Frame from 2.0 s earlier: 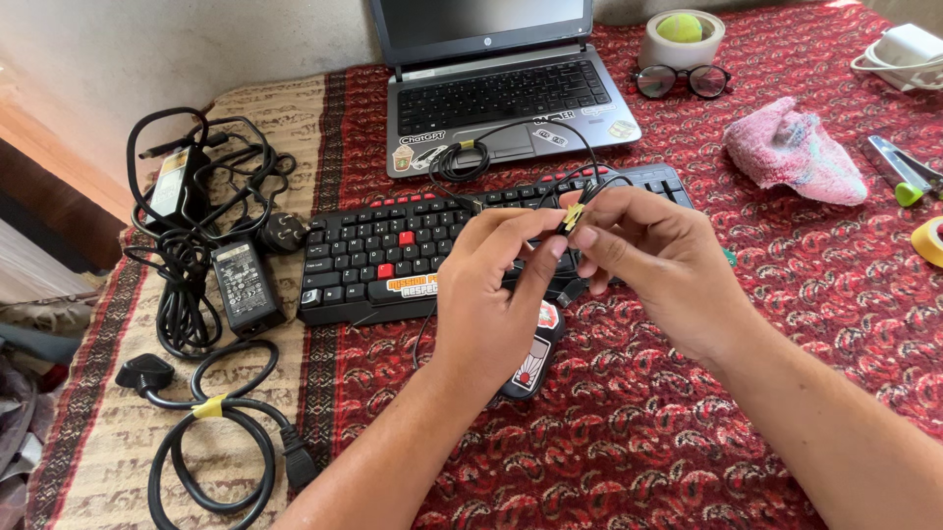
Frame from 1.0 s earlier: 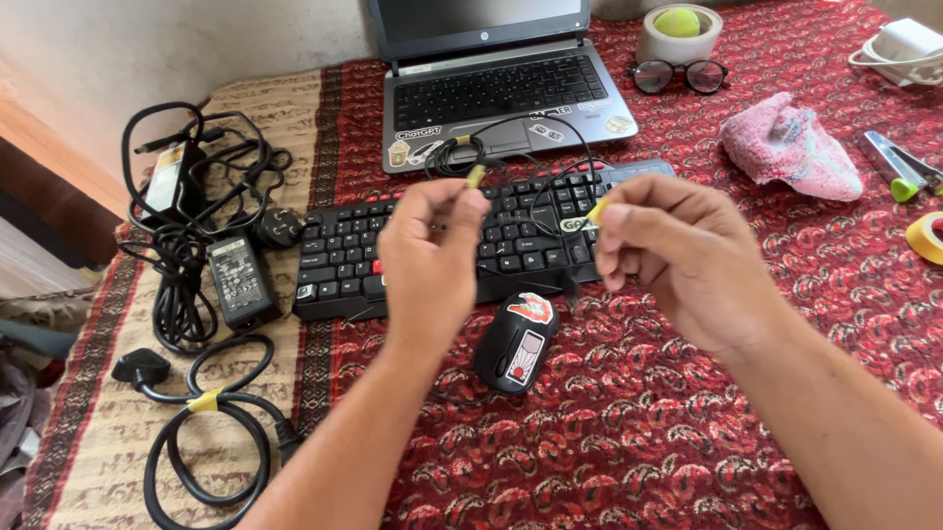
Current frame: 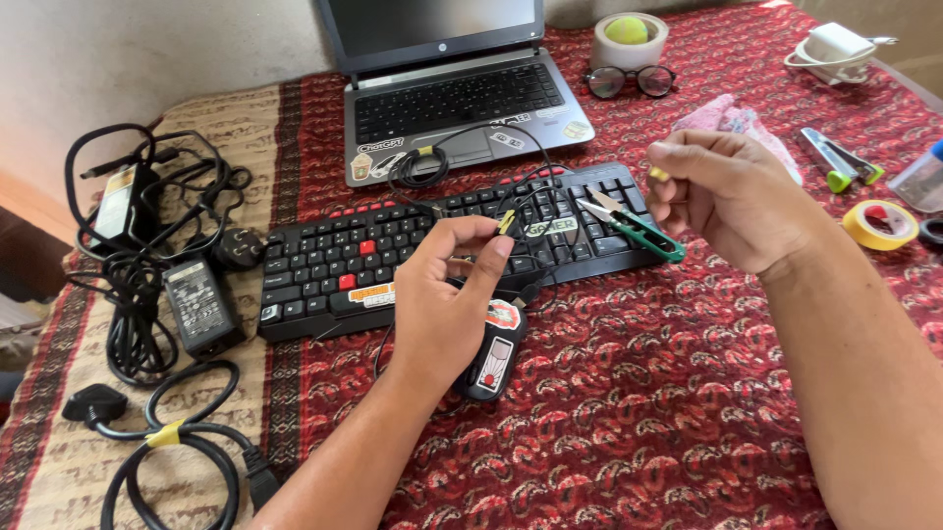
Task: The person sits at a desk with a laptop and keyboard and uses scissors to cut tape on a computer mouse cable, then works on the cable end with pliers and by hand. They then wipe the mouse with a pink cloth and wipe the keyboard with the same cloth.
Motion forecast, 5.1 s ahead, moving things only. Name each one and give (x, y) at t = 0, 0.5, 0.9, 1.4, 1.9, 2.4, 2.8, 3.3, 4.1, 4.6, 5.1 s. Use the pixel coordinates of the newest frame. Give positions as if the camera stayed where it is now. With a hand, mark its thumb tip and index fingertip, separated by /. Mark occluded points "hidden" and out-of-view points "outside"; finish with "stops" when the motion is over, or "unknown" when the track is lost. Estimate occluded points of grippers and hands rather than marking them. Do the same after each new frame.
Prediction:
black mouse cable: (523, 228) (549, 244) (598, 279) (608, 283) (608, 283) (608, 282) (608, 281) (572, 269) (528, 248) stops
piece of yellow tape: (659, 174) (680, 169) (918, 224) outside outside outside outside outside hidden hidden hidden
piece of yellow tape: (505, 222) (532, 235) (595, 267) (600, 274) (598, 275) (598, 275) (597, 274) (563, 254) (525, 234) stops
left hand: (505, 242)/(498, 234) (529, 253)/(520, 241) (575, 280)/(576, 261) (581, 287)/(581, 267) (579, 289)/(580, 266) unknown
right hand: (657, 150)/(671, 171) (697, 165)/(686, 178) (911, 222)/(892, 230) outside outside outside outside (674, 143)/(677, 174) (545, 232)/(541, 210) (539, 240)/(542, 223) (535, 248)/(538, 233)

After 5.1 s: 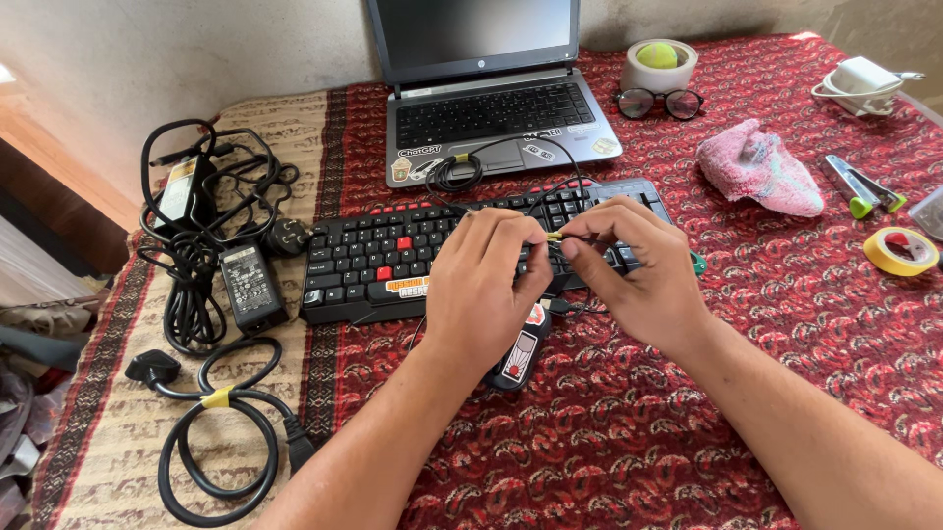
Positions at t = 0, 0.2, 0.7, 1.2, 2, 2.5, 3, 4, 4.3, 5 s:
black mouse cable: (557, 247) (558, 242) (565, 248) (566, 258) (573, 270) (550, 252) (563, 255) (557, 244) (559, 247) (559, 235)
piece of yellow tape: (554, 236) (553, 229) (564, 241) (565, 246) (561, 260) (540, 245) (562, 242) (556, 259) (559, 262) (558, 248)
left hand: (541, 250)/(533, 237) (540, 247)/(531, 233) (551, 251)/(554, 230) (556, 263)/(554, 247) (552, 248)/(555, 249) (530, 232)/(538, 240) (555, 252)/(556, 242) (551, 264)/(552, 264) (552, 264)/(552, 264) (547, 254)/(554, 252)
right hand: (568, 245)/(572, 232) (572, 239)/(575, 227) (580, 241)/(577, 227) (577, 249)/(578, 231) (578, 250)/(574, 238) (575, 252)/(588, 246) (572, 258)/(576, 243) (572, 258)/(569, 262) (577, 262)/(569, 266) (573, 254)/(568, 254)

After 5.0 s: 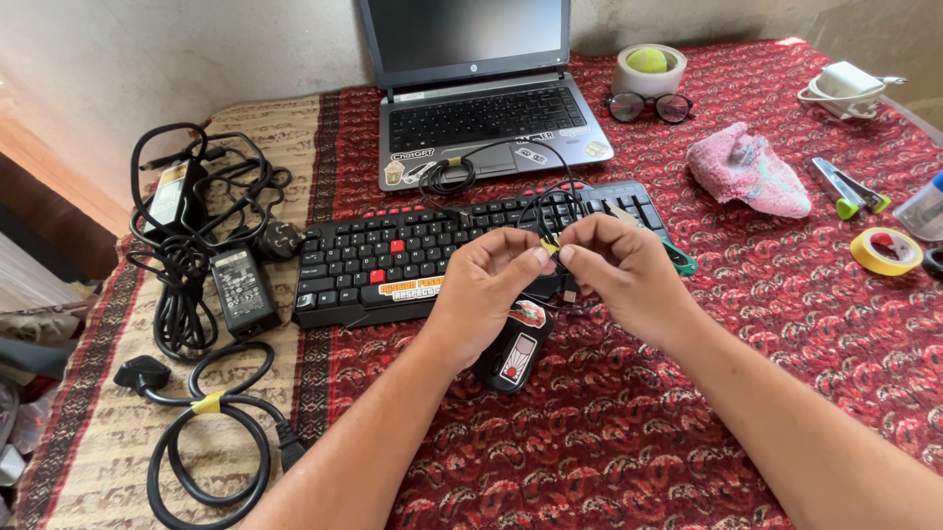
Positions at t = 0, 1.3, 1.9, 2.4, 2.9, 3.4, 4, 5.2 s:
left hand: (539, 254)/(546, 253) (543, 253)/(546, 253) (540, 248)/(544, 247) (548, 251)/(546, 248) (544, 252)/(542, 252) (544, 249)/(545, 248) (535, 245)/(541, 234) (543, 251)/(544, 239)
right hand: (565, 254)/(560, 254) (557, 255)/(567, 240) (575, 241)/(574, 237) (567, 246)/(573, 240) (569, 242)/(566, 246) (568, 233)/(564, 240) (567, 240)/(556, 235) (564, 252)/(571, 246)

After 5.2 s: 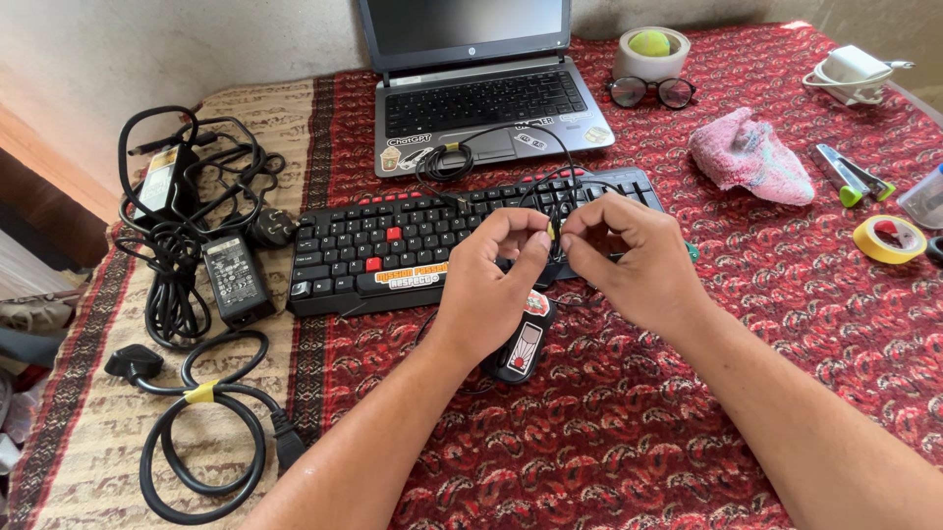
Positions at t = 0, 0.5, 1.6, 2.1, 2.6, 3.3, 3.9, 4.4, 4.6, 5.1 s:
black mouse cable: (556, 240) (564, 236) (560, 217) (563, 222) (568, 230) (553, 232) (558, 224) (564, 225) (566, 233) (560, 237)

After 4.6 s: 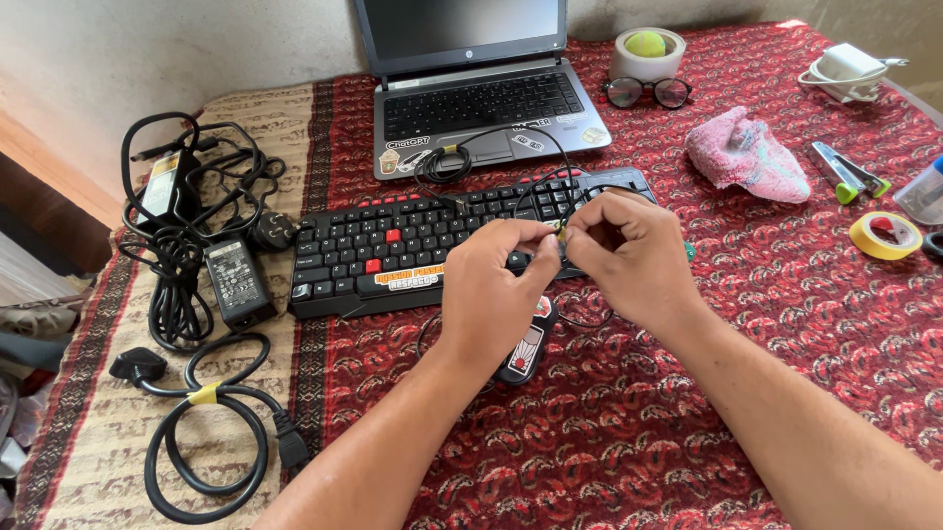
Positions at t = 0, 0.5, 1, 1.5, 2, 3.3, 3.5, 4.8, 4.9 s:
left hand: (550, 245)/(544, 233) (539, 228)/(546, 228) (544, 238)/(552, 230) (547, 247)/(548, 212) (548, 253)/(555, 220) (544, 247)/(545, 217) (542, 249)/(551, 222) (547, 237)/(541, 235) (555, 242)/(550, 239)
right hand: (571, 235)/(578, 235) (569, 234)/(576, 235) (572, 229)/(569, 221) (574, 229)/(575, 220) (570, 233)/(579, 229) (574, 234)/(562, 222) (567, 224)/(559, 231) (572, 222)/(577, 238) (572, 223)/(578, 238)

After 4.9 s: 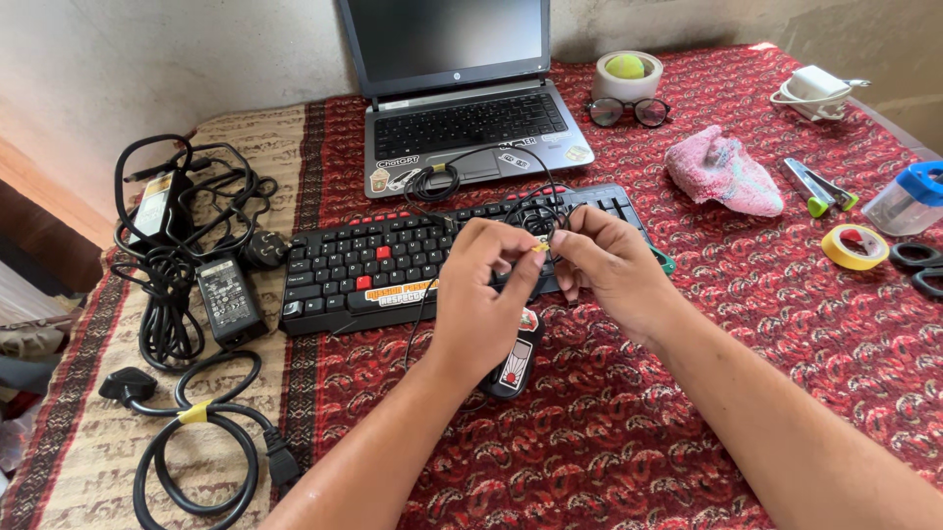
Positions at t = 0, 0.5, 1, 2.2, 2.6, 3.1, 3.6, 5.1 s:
black mouse cable: (545, 253) (559, 262) (570, 271) (566, 254) (574, 262) (568, 243) (563, 245) (560, 240)
piece of yellow tape: (539, 246) (552, 243) hidden (561, 215) (575, 213) (695, 167) outside outside
left hand: (539, 252)/(534, 250) (548, 249)/(545, 243) (553, 267)/(572, 248) (517, 233)/(557, 217) (527, 243)/(547, 203) (534, 256)/(537, 211) (537, 262)/(539, 217) (537, 269)/(535, 220)
right hand: (556, 234)/(561, 248) (563, 234)/(567, 247) (569, 236)/(571, 248) (581, 226)/(579, 209) (597, 215)/(592, 219) (714, 179)/(714, 192) outside outside

